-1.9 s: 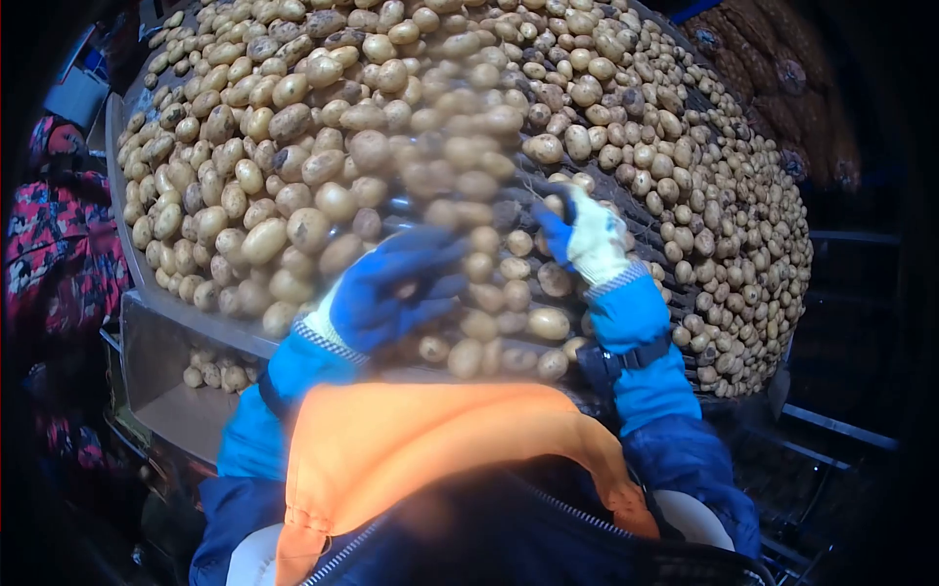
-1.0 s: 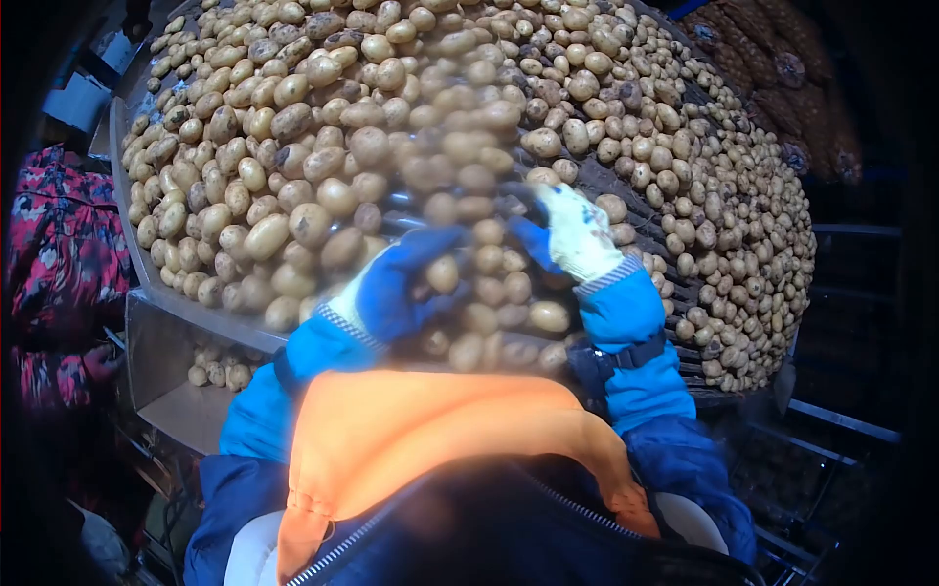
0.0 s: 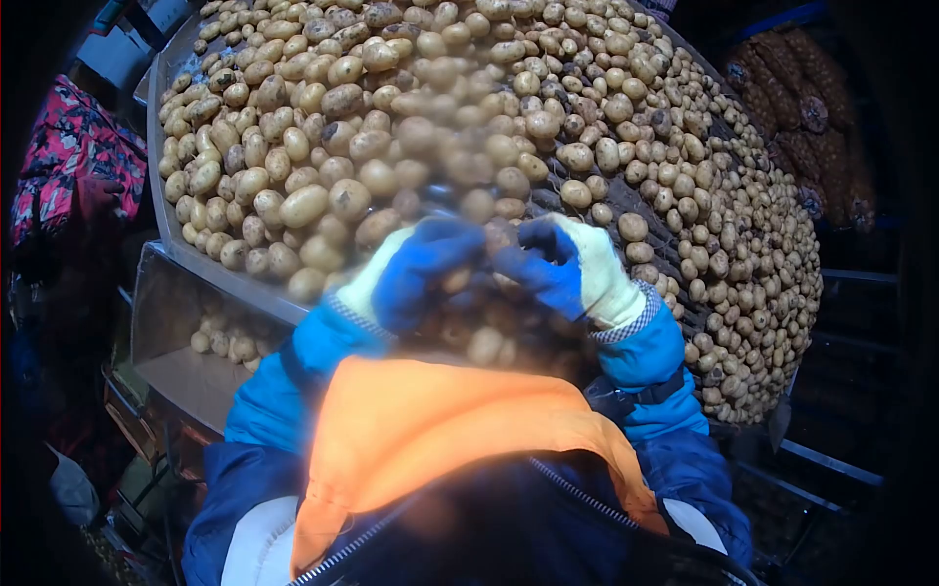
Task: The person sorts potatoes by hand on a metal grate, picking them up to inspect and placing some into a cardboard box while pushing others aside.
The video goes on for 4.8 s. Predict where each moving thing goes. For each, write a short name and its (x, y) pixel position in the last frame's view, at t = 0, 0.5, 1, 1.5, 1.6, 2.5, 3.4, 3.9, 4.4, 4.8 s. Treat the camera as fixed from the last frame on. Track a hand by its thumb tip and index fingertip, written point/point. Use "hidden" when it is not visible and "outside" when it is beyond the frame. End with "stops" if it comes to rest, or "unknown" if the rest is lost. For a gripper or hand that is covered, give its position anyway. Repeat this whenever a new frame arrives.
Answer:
smooth yellow oval potato: (456, 278) (456, 274) (458, 281) (465, 275) (471, 278) (461, 282) (307, 269) (222, 332) (173, 376) hidden
blemished brownish potato: (500, 237) (498, 219) (495, 235) (492, 251) (504, 250) (497, 249) (331, 245) (219, 308) (157, 352) hidden
left hand: (475, 238)/(493, 250) (471, 222)/(494, 236) (483, 223)/(512, 256) (481, 219)/(520, 245) (479, 226)/(514, 244) (476, 228)/(509, 241) (286, 234)/(319, 204) (287, 179)/(323, 191) (135, 359)/(139, 344) (88, 375)/(92, 355)
right hand: (504, 257)/(512, 231) (497, 238)/(499, 188) (489, 259)/(487, 216) (489, 241)/(496, 237) (499, 220)/(501, 224) (494, 224)/(492, 220) (524, 214)/(527, 202) (486, 227)/(476, 196) (514, 230)/(506, 203) (529, 221)/(529, 207)

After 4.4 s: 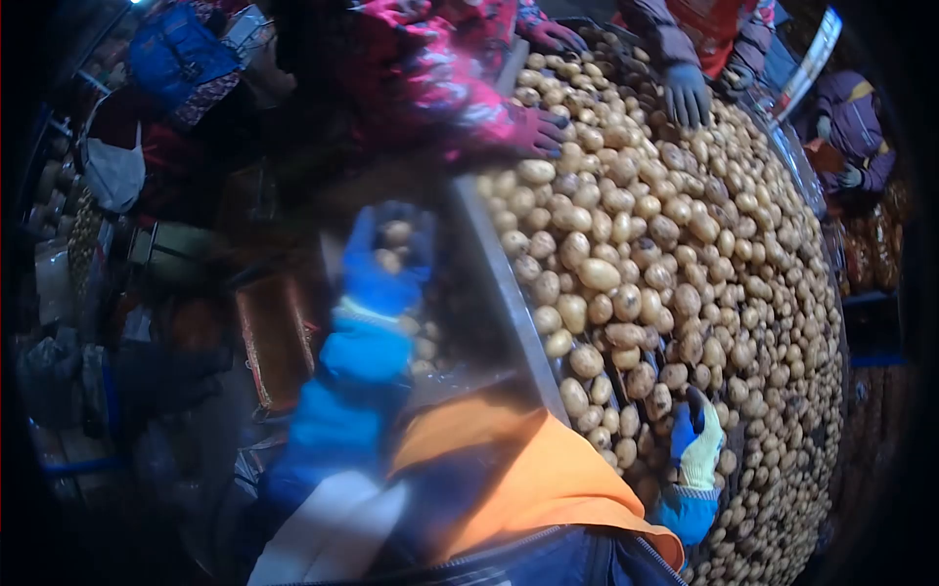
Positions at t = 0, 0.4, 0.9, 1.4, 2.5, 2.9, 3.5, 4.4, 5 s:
left hand: (369, 210)/(388, 208) (282, 154)/(301, 148) (608, 360)/(655, 359) (631, 254)/(651, 243) (705, 401)/(719, 369) (665, 401)/(676, 384) (681, 369)/(703, 343) (687, 380)/(707, 368) (709, 371)/(685, 384)
right hand: (685, 408)/(693, 388) (697, 411)/(702, 402) (659, 467)/(699, 434) (680, 354)/(688, 312) (677, 403)/(704, 371) (671, 439)/(689, 419) (735, 467)/(748, 453) (761, 379)/(765, 363) (758, 370)/(760, 363)

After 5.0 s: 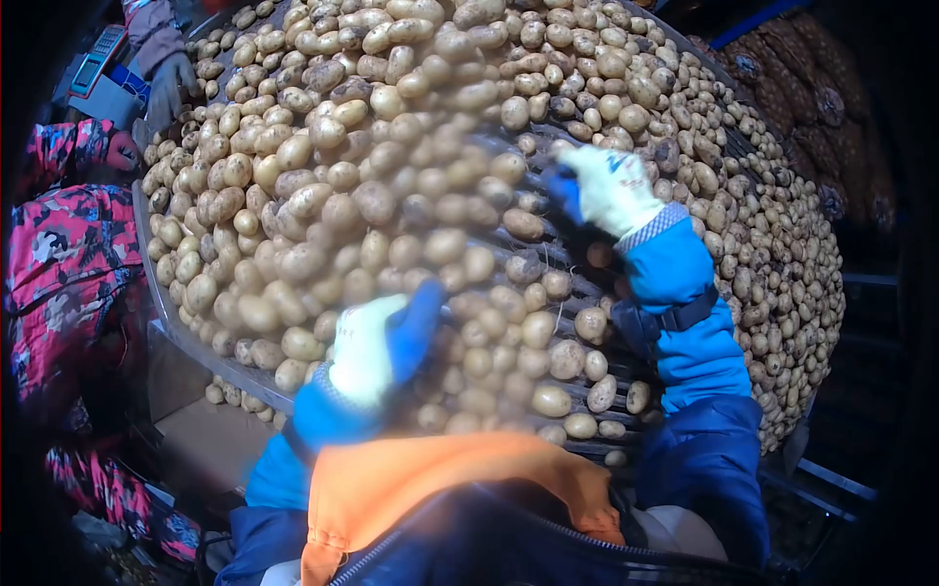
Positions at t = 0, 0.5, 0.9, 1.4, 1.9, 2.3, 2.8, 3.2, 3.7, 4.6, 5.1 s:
small yellow potato: hidden hidden hidden hidden hidden hidden (517, 308) (498, 303) (471, 297) (445, 332) (430, 351)
left hand: (439, 293)/(433, 326) (427, 253)/(459, 285) (412, 268)/(458, 260) (521, 249)/(526, 211) (499, 242)/(502, 214) (479, 274)/(472, 250) (509, 269)/(548, 270) (461, 241)/(486, 271) (434, 242)/(498, 250) (449, 356)/(465, 283) (458, 341)/(469, 304)
right hand: (559, 182)/(557, 170) (520, 198)/(530, 188) (520, 218)/(532, 219) (587, 169)/(587, 152) (584, 163)/(580, 147) (613, 196)/(602, 167) (563, 302)/(564, 256) (573, 186)/(569, 150) (516, 253)/(519, 238) (604, 233)/(617, 207) (670, 246)/(675, 234)

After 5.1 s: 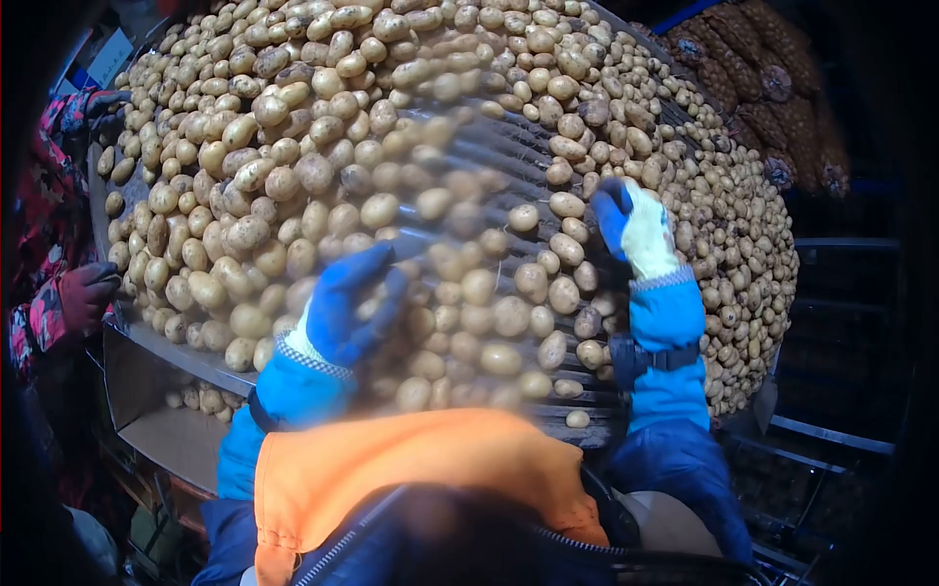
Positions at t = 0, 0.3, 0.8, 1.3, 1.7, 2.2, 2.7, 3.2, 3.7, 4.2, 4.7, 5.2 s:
small yellow potato: (370, 303) (369, 295) (390, 285) (399, 283) (419, 263) (422, 272) (425, 282) (428, 291) (483, 298) (451, 290) (419, 267) (143, 448)
tan round potato: hidden hidden hidden hidden hidden hidden hidden (447, 283) (502, 293) (485, 265) (391, 301) (163, 474)
small oval potato: hidden hidden hidden hidden hidden hidden hidden hidden hidden (595, 220) (532, 257) (422, 321)
left hand: (396, 289)/(405, 255) (391, 278)/(399, 248) (417, 274)/(426, 230) (404, 251)/(427, 225) (411, 216)/(453, 209) (431, 288)/(441, 235) (408, 272)/(426, 238) (445, 284)/(453, 239) (485, 237)/(528, 245) (444, 233)/(478, 221) (401, 285)/(417, 226) (133, 457)/(130, 437)
right hand: (603, 195)/(608, 185) (546, 145)/(565, 145) (545, 150)/(564, 138) (538, 137)/(555, 130) (474, 186)/(499, 172) (619, 201)/(637, 186) (637, 230)/(640, 212) (620, 247)/(610, 215) (576, 263)/(586, 228) (584, 234)/(588, 204) (496, 267)/(492, 209) (407, 289)/(380, 277)

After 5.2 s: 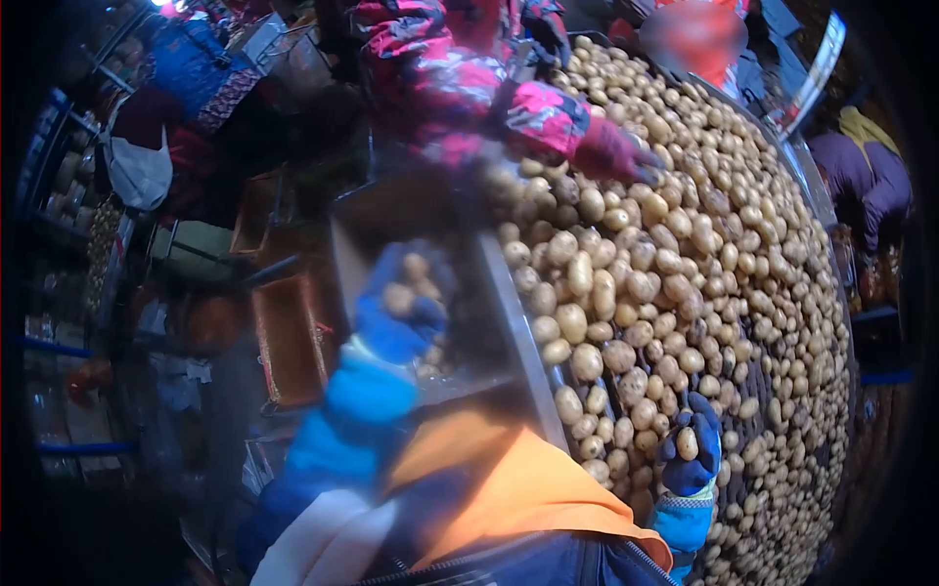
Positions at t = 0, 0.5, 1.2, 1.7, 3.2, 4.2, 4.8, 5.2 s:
left hand: (393, 255)/(415, 247) (326, 184)/(321, 169) (673, 411)/(662, 434) (705, 457)/(705, 440) (696, 463)/(683, 475) (709, 464)/(692, 498) (705, 463)/(712, 442) (678, 465)/(696, 447)
right hand: (703, 422)/(691, 401) (676, 430)/(692, 398) (690, 524)/(716, 512) (716, 562)/(722, 557) (651, 472)/(656, 474) (691, 471)/(693, 455) (728, 464)/(699, 441) (706, 459)/(692, 457)

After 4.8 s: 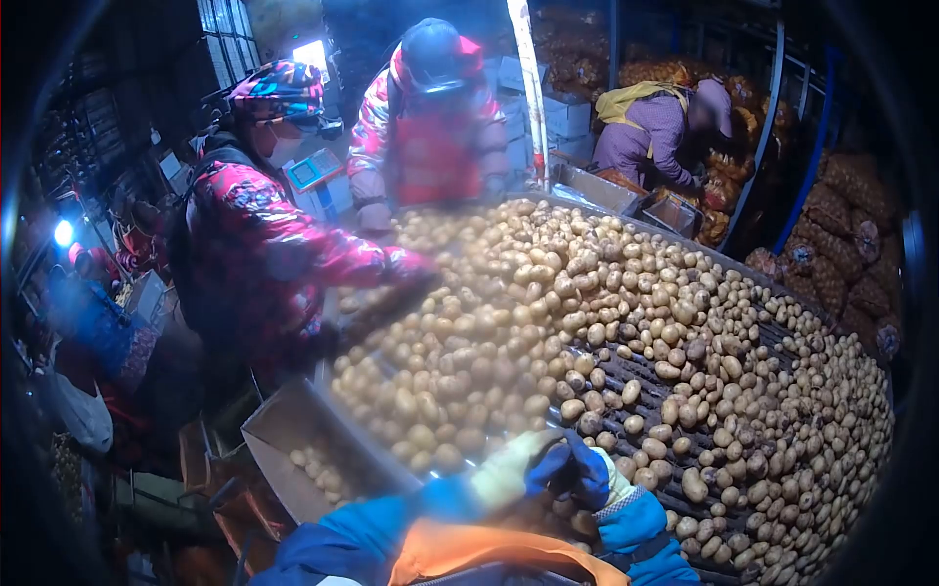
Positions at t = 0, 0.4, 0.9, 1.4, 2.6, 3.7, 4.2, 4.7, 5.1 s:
small yellow potato: hidden hidden hidden hidden hidden hidden (567, 458) (558, 451) (539, 445)
left hand: (561, 456)/(563, 439) (552, 474)/(557, 452) (519, 434)/(513, 426) (552, 425)/(546, 399) (560, 420)/(575, 436) (578, 422)/(596, 437) (557, 415)/(581, 417) (549, 412)/(575, 411) (536, 408)/(561, 410)
right hand: (569, 442)/(544, 446) (565, 453)/(546, 460) (610, 439)/(608, 428) (713, 414)/(714, 409) (636, 427)/(634, 409) (673, 392)/(689, 402) (599, 417)/(607, 409) (573, 404)/(576, 404) (666, 390)/(669, 374)

